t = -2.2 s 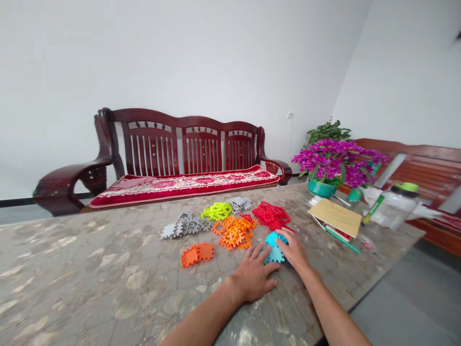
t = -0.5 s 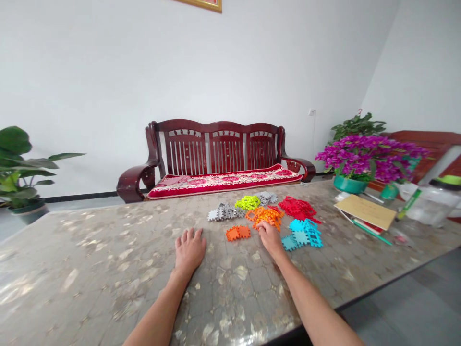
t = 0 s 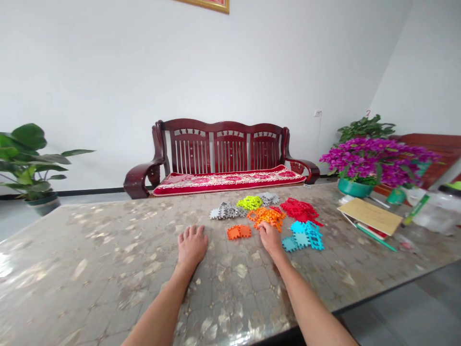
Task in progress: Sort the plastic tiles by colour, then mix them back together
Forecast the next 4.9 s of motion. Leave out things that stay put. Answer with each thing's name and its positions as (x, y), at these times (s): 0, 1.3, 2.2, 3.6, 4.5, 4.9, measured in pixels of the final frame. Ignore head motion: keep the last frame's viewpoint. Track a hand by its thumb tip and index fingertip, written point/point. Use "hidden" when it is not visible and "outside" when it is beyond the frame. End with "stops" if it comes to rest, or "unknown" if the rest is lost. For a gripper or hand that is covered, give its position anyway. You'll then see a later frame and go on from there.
bunch of orange tiles: (267, 216) (267, 216) (260, 222) (227, 226) (223, 225) (218, 226)
left hand: (204, 236)/(202, 228) (203, 235)/(202, 229) (226, 246)/(222, 226) (216, 227)/(213, 216) (216, 232)/(220, 227) (222, 232)/(228, 223)
right hand: (262, 229)/(256, 229) (257, 233)/(253, 233) (267, 213)/(265, 210) (243, 221)/(238, 215) (241, 226)/(240, 220) (287, 214)/(291, 208)

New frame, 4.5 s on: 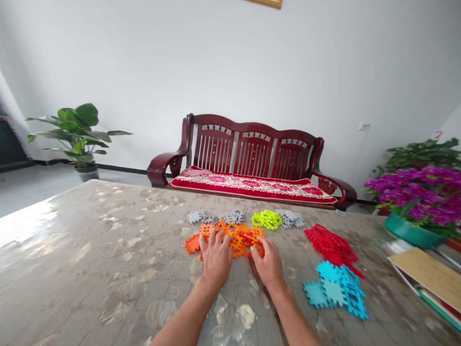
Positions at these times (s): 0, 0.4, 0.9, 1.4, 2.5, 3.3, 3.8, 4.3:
bunch of orange tiles: (234, 238) (229, 239) (211, 241) stops
bunch of blue tiles: (338, 288) (338, 288) (319, 283) (271, 271) (246, 241) (241, 236) stops
bunch of grey tiles: (218, 217) (218, 217) (218, 217) (218, 217) (218, 217) (218, 217) (237, 216) (237, 217)
left hand: (225, 247)/(231, 241) (232, 250)/(241, 240) (260, 296)/(273, 269) (278, 314)/(267, 258) (233, 244)/(238, 230) (226, 240)/(231, 231) (236, 216)/(238, 209) (240, 221)/(243, 212)
right hand: (255, 248)/(255, 238) (318, 248)/(323, 241) (332, 264)/(336, 267) (275, 247)/(272, 246) (270, 236)/(264, 231) (276, 235)/(267, 238) stops

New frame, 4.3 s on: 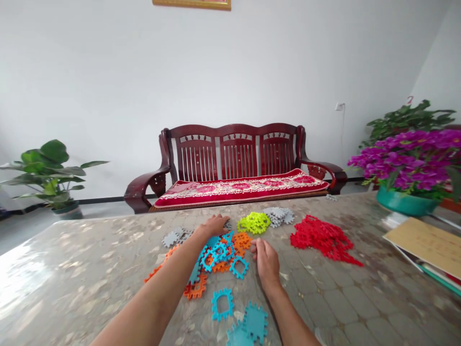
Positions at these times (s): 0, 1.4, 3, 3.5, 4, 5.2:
left hand: (226, 232)/(229, 221) (181, 242)/(187, 227) (189, 230)/(204, 223) (191, 234)/(203, 227) (192, 238)/(198, 227) (208, 229)/(206, 224)

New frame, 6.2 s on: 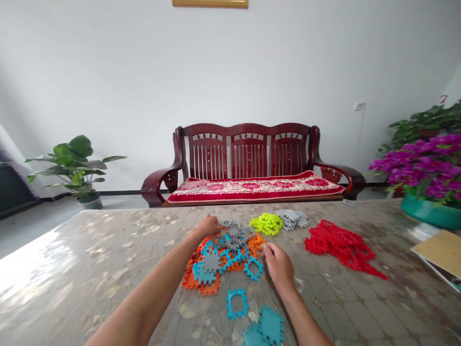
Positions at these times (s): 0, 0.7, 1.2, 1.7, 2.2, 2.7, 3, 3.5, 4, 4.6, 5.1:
left hand: (222, 227)/(217, 227) (223, 223)/(221, 222) (190, 244)/(203, 224) (193, 242)/(200, 229) (211, 232)/(216, 218) (200, 237)/(209, 229) (201, 237)/(209, 228) (197, 235)/(201, 233) (197, 234)/(203, 227) (201, 233)/(204, 228) (211, 227)/(212, 221)

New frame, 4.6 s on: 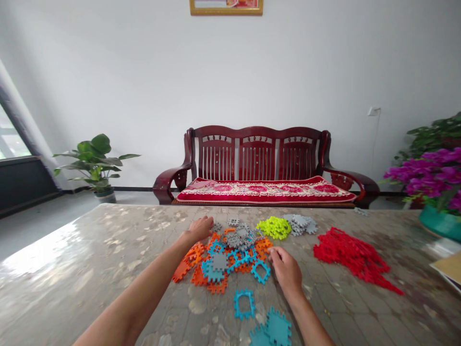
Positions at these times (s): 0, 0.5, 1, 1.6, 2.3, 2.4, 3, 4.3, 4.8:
bunch of orange tiles: (202, 260) (202, 260) (202, 260) (202, 260) (202, 260) (202, 260) (197, 251) (195, 241) (195, 241)
bunch of blue tiles: (230, 260) (230, 260) (230, 260) (230, 260) (233, 261) (233, 261) (229, 252) (244, 259) (244, 260)
left hand: (210, 232)/(212, 227) (220, 227)/(220, 221) (227, 244)/(226, 237) (221, 289)/(217, 255) (221, 287)/(219, 253) (222, 285)/(221, 253) (222, 260)/(218, 250) (240, 275)/(240, 250) (247, 272)/(245, 248)
right hand: (273, 250)/(268, 256) (273, 249)/(268, 255) (273, 249)/(268, 254) (273, 250)/(268, 254) (273, 250)/(268, 254) (273, 250)/(268, 254) (273, 250)/(268, 254) (272, 250)/(271, 242) (265, 245)/(264, 240)

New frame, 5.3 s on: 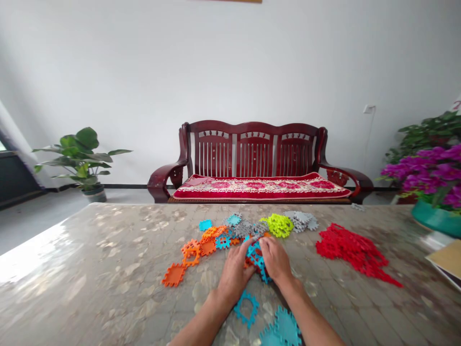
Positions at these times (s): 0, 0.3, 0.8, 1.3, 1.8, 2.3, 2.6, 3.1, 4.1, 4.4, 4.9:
bunch of blue tiles: (256, 256) (255, 252) (256, 254) (252, 253) (225, 243) stops
pair of solid teal tiles: (281, 331) (281, 331) (281, 331) (281, 331) (283, 331) (252, 282) (224, 282) (218, 282) stops
left hand: (248, 266)/(252, 241) (246, 260)/(252, 235) (255, 265)/(255, 247) (239, 263)/(248, 256) (289, 335)/(294, 330) (265, 298)/(268, 291) (254, 282)/(260, 278) (259, 285)/(262, 268) (257, 281)/(262, 265) stops
right hand: (261, 240)/(258, 246) (261, 237)/(255, 244) (266, 236)/(264, 229) (268, 239)/(264, 236) (270, 239)/(265, 236) (270, 241)/(265, 238) (269, 241)/(264, 238) (269, 241)/(264, 239) (277, 277)/(267, 253) (319, 308)/(319, 284) (331, 310)/(318, 293)

